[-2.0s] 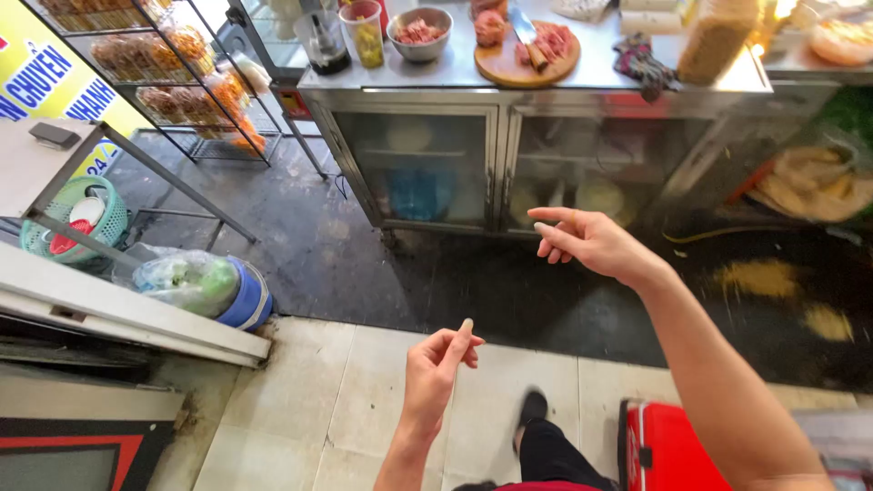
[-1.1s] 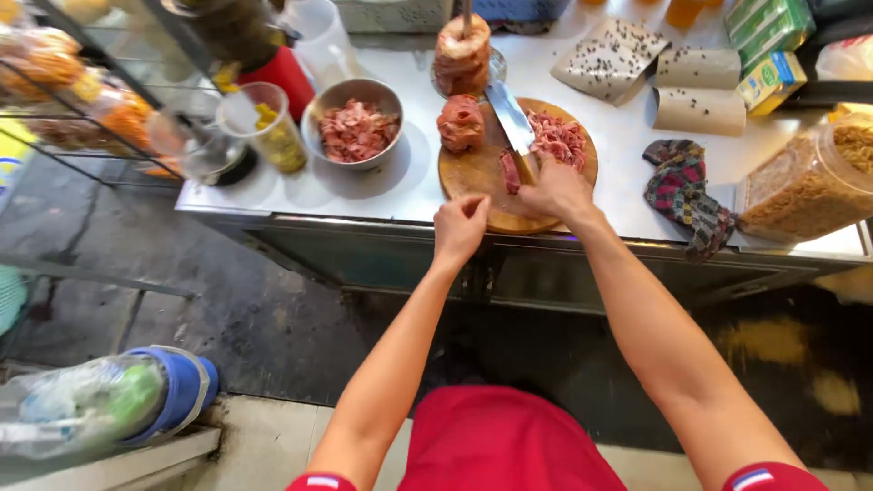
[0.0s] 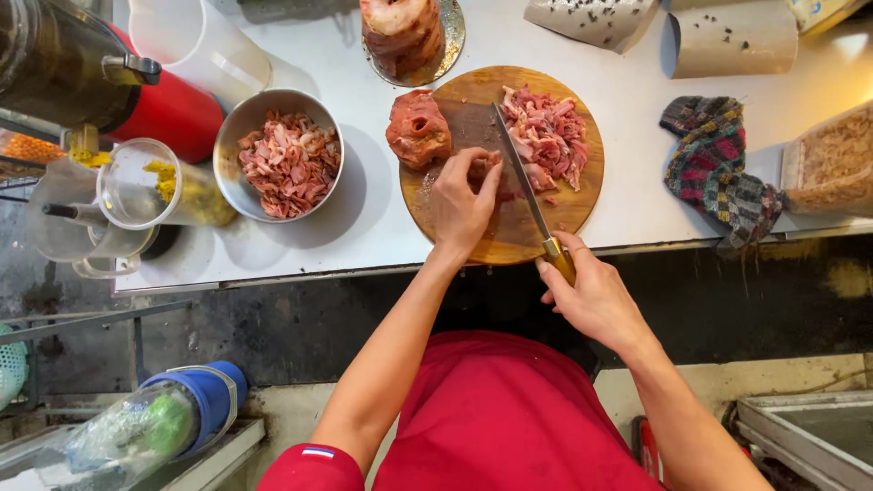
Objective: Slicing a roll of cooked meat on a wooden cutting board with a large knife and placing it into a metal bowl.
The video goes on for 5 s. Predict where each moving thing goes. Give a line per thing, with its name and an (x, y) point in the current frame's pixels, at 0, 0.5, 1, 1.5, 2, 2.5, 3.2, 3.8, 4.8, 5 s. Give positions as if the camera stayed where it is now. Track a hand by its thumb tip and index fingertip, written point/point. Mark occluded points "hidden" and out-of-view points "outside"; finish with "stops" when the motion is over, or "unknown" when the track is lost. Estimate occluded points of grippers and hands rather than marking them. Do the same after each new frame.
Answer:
large knife with wooden handle: (532, 198) (541, 179) (553, 175) (537, 147) (553, 176) (563, 198) (552, 181) (540, 154) (562, 208) (571, 191)
right hand: (546, 261)/(555, 235) (541, 244)/(548, 212) (546, 260)/(551, 227) (530, 231)/(535, 200) (541, 254)/(544, 223) (557, 276)/(556, 245) (541, 265)/(547, 232) (530, 239)/(533, 210) (555, 283)/(556, 250) (558, 267)/(561, 237)

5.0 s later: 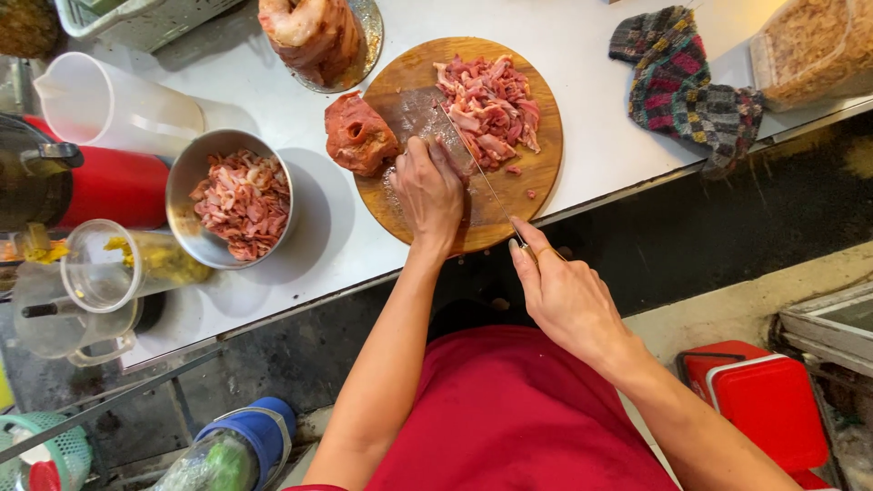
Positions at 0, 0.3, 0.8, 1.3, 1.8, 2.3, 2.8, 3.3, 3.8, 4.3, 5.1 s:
large knife with wooden handle: (491, 188) (498, 190) (509, 217) (509, 209) (512, 201) (533, 223) (475, 199) (454, 167) (453, 163) (479, 200) (467, 188)
right hand: (520, 252)/(520, 218) (524, 257)/(527, 217) (539, 275)/(535, 240) (544, 275)/(544, 237) (546, 274)/(543, 236) (566, 290)/(566, 255) (503, 261)/(503, 223) (491, 237)/(492, 200) (485, 225)/(487, 191) (506, 256)/(506, 219) (501, 253)/(502, 218)

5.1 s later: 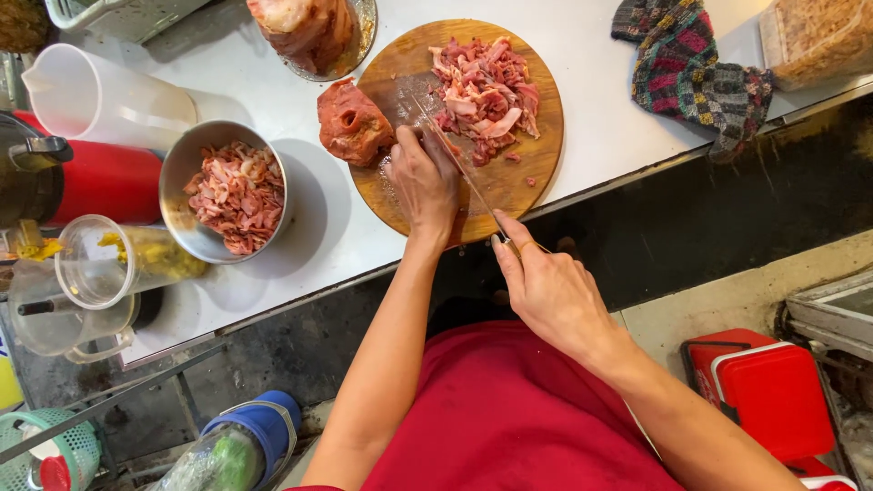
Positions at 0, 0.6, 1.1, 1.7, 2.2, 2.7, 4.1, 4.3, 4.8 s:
large knife with wooden handle: (467, 180) (474, 189) (450, 152) (486, 194) (492, 177) (470, 175) (470, 174) (462, 163) (457, 153)
left hand: (431, 131)/(423, 137) (438, 136)/(429, 141) (441, 133)/(435, 139) (434, 134)/(428, 140) (453, 150)/(447, 147) (446, 140)/(440, 139) (447, 144)/(440, 138) (454, 151)/(439, 133) (454, 155)/(446, 141)
right hand: (503, 247)/(503, 210) (504, 251)/(502, 211) (488, 221)/(488, 190) (519, 246)/(513, 209) (520, 239)/(523, 209) (501, 239)/(503, 204) (504, 233)/(505, 199) (499, 228)/(500, 195) (491, 219)/(494, 184)

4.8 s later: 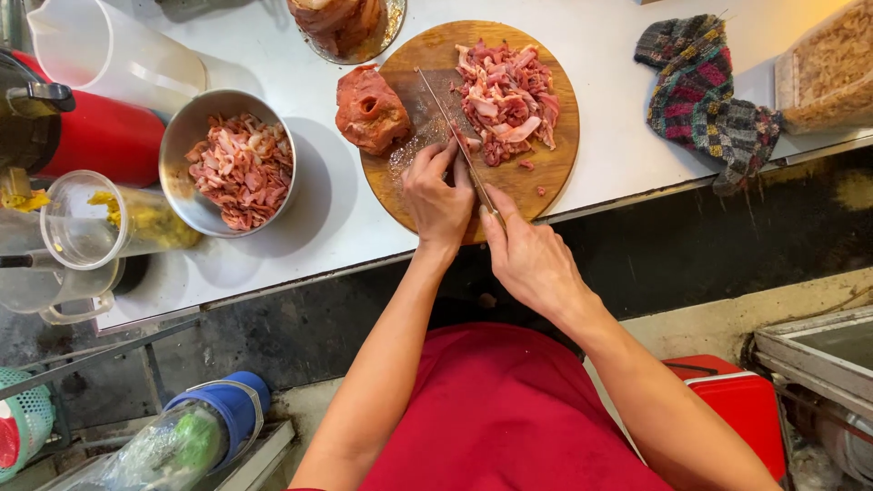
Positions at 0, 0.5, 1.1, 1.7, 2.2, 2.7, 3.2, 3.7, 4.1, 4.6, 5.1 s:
large knife with wooden handle: (465, 153) (470, 167) (515, 203) (472, 180) (471, 178) (460, 153) (472, 161) (493, 193) (500, 190) (486, 179) (475, 177)
small piece of cooked meat: (457, 139) (457, 142) (454, 137) (453, 139) (456, 138) (457, 141) (458, 143) (459, 145) (419, 133) (457, 137) (457, 144)
left hand: (461, 154)/(454, 139) (461, 159)/(456, 142) (459, 153)/(456, 140) (461, 156)/(455, 143) (463, 159)/(459, 146) (462, 159)/(459, 145) (465, 161)/(459, 144) (459, 157)/(455, 140) (422, 141)/(414, 121) (459, 158)/(459, 140) (459, 159)/(461, 143)
right hand: (491, 222)/(497, 188) (494, 230)/(498, 198) (539, 268)/(534, 236) (499, 245)/(504, 210) (496, 244)/(503, 206) (486, 227)/(496, 189) (493, 221)/(499, 188) (516, 258)/(521, 224) (524, 250)/(529, 222) (504, 239)/(512, 204) (496, 238)/(503, 205)

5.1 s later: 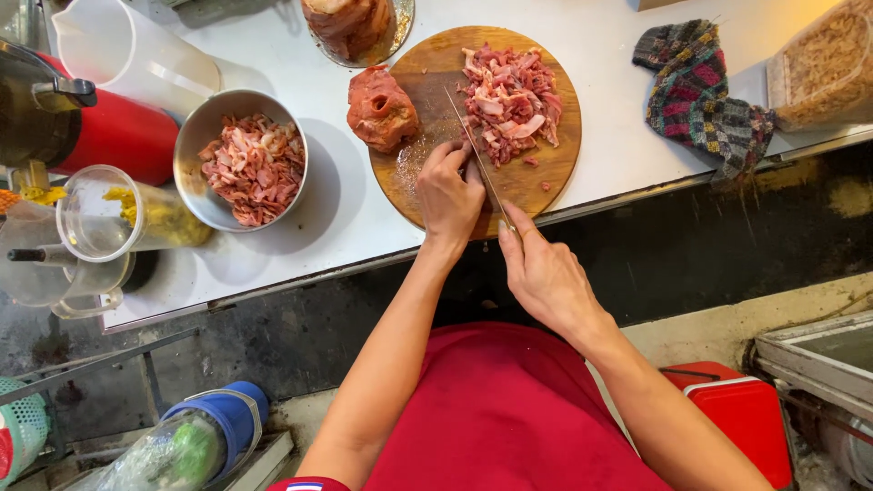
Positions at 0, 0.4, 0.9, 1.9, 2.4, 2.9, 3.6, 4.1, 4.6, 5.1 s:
large knife with wooden handle: (486, 175) (489, 177) (494, 184) (479, 172) (476, 165) (499, 198) (510, 185) (485, 180) (479, 163) (501, 180)
right hand: (507, 233)/(512, 202) (509, 234)/(511, 205) (516, 239)/(516, 211) (504, 233)/(508, 199) (501, 227)/(506, 194) (520, 251)/(521, 217) (531, 246)/(533, 216) (509, 240)/(515, 208) (508, 227)/(508, 197) (531, 252)/(533, 222)

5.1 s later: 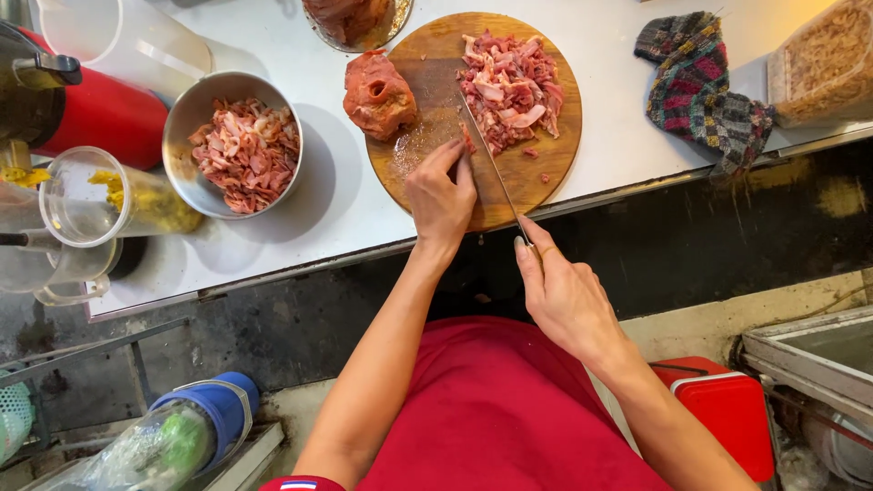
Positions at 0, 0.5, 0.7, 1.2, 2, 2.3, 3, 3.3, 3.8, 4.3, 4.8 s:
large knife with wooden handle: (496, 175) (477, 159) (491, 177) (531, 158) (529, 163) (548, 162) (575, 126) (578, 136) (586, 188) (530, 193) (320, 200)
small piece of cooked meat: (467, 140) (465, 132) (464, 128) (462, 119) hidden hidden hidden hidden hidden hidden hidden
pile of sliced meat: (510, 86) (510, 86) (510, 86) (510, 86) (510, 86) (510, 86) (523, 63) (527, 115) (528, 113) (507, 90) (134, 138)
left hand: (463, 154)/(461, 140) (469, 158)/(468, 145) (467, 151)/(466, 142) (455, 124)/(453, 113) (472, 130)/(464, 128) (522, 140)/(500, 80) (467, 38)/outside (498, 72)/(478, 44) (541, 91)/(496, 42) (531, 105)/(525, 71) (247, 99)/(216, 77)
right hand: (525, 248)/(528, 218) (500, 219)/(506, 190) (514, 235)/(516, 203) (554, 232)/(557, 201) (548, 228)/(552, 198) (556, 226)/(580, 166) (587, 202)/(601, 152) (592, 196)/(602, 169) (601, 229)/(585, 204) (538, 222)/(528, 198) (342, 221)/(329, 195)

